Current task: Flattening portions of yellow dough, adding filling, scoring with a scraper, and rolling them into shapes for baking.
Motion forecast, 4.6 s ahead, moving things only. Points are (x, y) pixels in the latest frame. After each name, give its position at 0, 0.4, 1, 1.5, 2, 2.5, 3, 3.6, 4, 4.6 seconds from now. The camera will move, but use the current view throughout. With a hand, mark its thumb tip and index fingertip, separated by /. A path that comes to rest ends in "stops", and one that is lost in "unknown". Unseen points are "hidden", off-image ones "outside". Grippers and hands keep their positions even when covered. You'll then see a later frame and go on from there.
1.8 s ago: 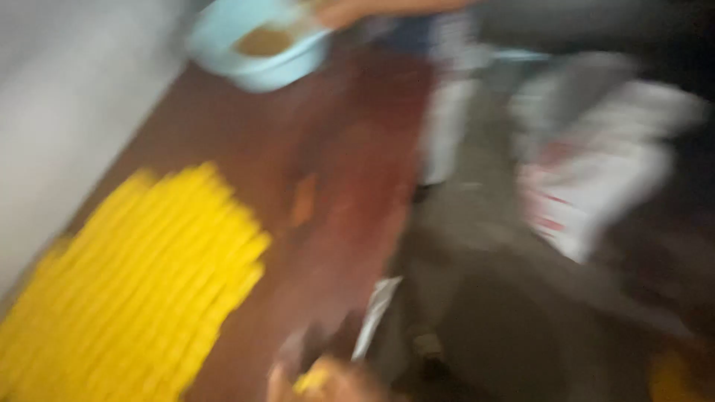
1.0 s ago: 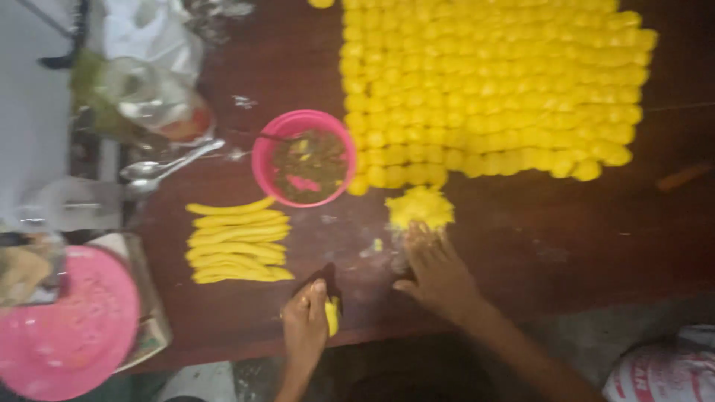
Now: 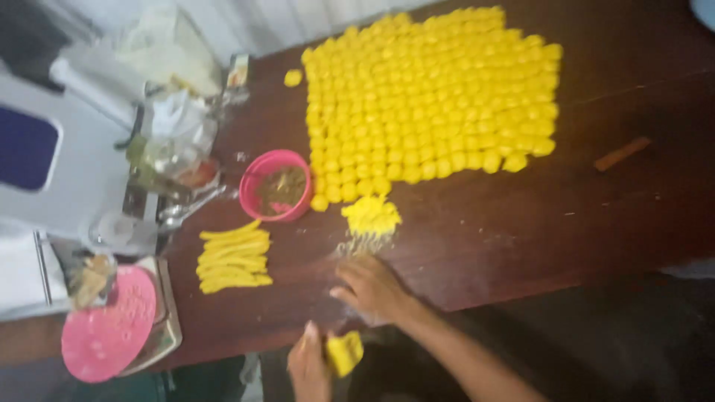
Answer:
yellow dough piece: (344, 352) (362, 313) (421, 274) (420, 271) (408, 280) (432, 271) (405, 281) (392, 284) (389, 279) (369, 286)
left hand: (309, 326)/(333, 337) (363, 303)/(360, 297) (409, 278)/(411, 262) (392, 275)/(392, 264) (380, 280)/(383, 271) (385, 278)/(389, 271) (349, 293)/(352, 285) (349, 287)/(349, 269) (295, 322)/(289, 311) (252, 298)/(251, 291)
right hand: (338, 294)/(343, 269) (427, 303)/(430, 305) (432, 327)/(439, 312) (431, 303)/(444, 270) (382, 309)/(414, 271) (378, 312)/(399, 276) (419, 253)/(433, 226) (387, 316)/(405, 274) (375, 314)/(405, 265) (325, 332)/(331, 291)

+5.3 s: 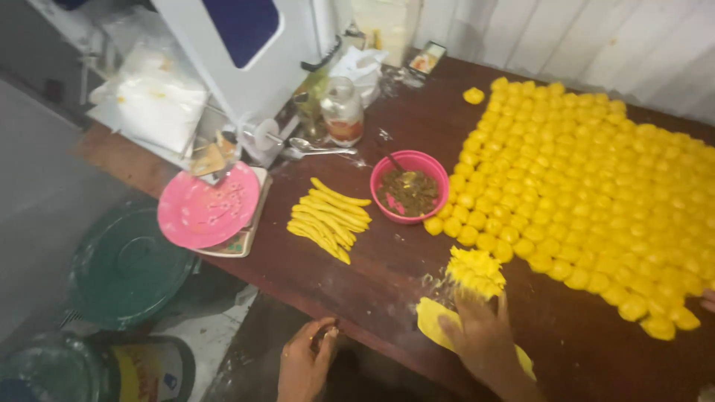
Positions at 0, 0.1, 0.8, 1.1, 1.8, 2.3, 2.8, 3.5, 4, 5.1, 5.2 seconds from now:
yellow dough piece: (445, 326) (445, 326) (445, 326) (445, 326) (492, 335) (470, 342) (472, 338) (471, 335) (489, 351) (476, 338) (477, 346)
left hand: (332, 330)/(329, 320) (327, 327)/(324, 318) (289, 270)/(291, 262) (294, 267)/(295, 260) (391, 328)/(390, 318) (420, 361)/(423, 328) (447, 385)/(448, 334) (468, 375)/(490, 346) (449, 332)/(453, 321) (440, 313)/(437, 307) (432, 322)/(430, 317)
right hand: (440, 319)/(457, 285) (429, 288)/(445, 254) (418, 229)/(416, 224) (397, 219)/(400, 212) (447, 331)/(441, 311) (471, 393)/(489, 355) outside/(494, 371) (460, 396)/(491, 365) (512, 394)/(518, 384) (518, 348)/(524, 346) (524, 363)/(531, 360)

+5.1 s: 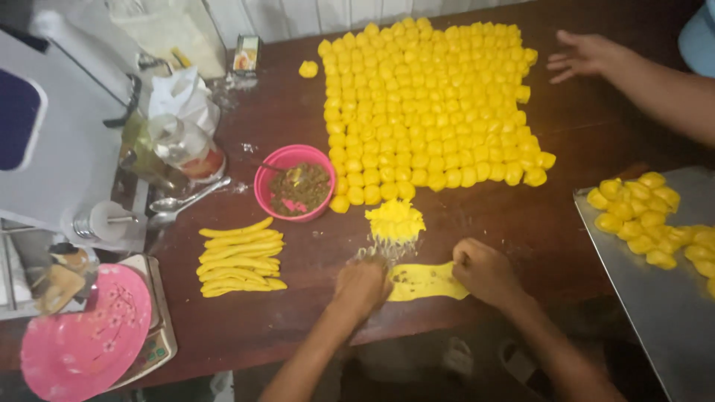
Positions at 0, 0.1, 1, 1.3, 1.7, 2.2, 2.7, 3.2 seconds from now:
yellow dough piece: (425, 281) (431, 287) (434, 292) (427, 297) (432, 294) (429, 298) (437, 314) (321, 302)
left hand: (384, 280)/(380, 276) (381, 293)/(377, 290) (422, 283)/(420, 238) (410, 318)/(408, 281) (415, 291)/(417, 247) (410, 318)/(409, 284) (422, 335)/(418, 308) (333, 303)/(341, 288)
right hand: (460, 267)/(464, 262) (471, 276)/(474, 270) (434, 285)/(441, 236) (430, 331)/(431, 292) (427, 293)/(432, 249) (432, 334)/(430, 293) (454, 313)/(449, 293) unknown

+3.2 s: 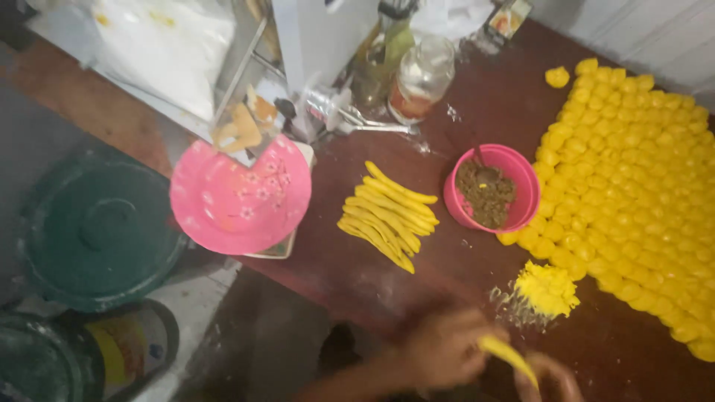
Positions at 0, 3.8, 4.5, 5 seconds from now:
yellow dough piece: hidden hidden (594, 399) (584, 386)

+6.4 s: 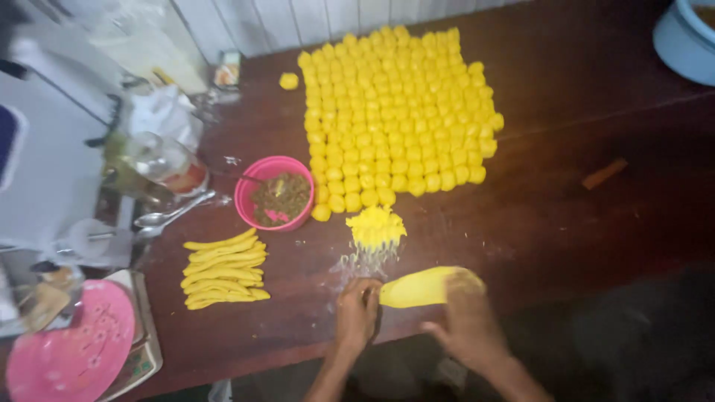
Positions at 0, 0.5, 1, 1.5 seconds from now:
yellow dough piece: (427, 287) (418, 285) (401, 286) (401, 286)
left hand: (375, 288)/(379, 284) (350, 292)/(350, 278) (278, 331)/(278, 321) (262, 366)/(266, 359)
right hand: (416, 328)/(437, 278) (341, 335)/(352, 291) (320, 296)/(322, 250) (276, 259)/(273, 216)

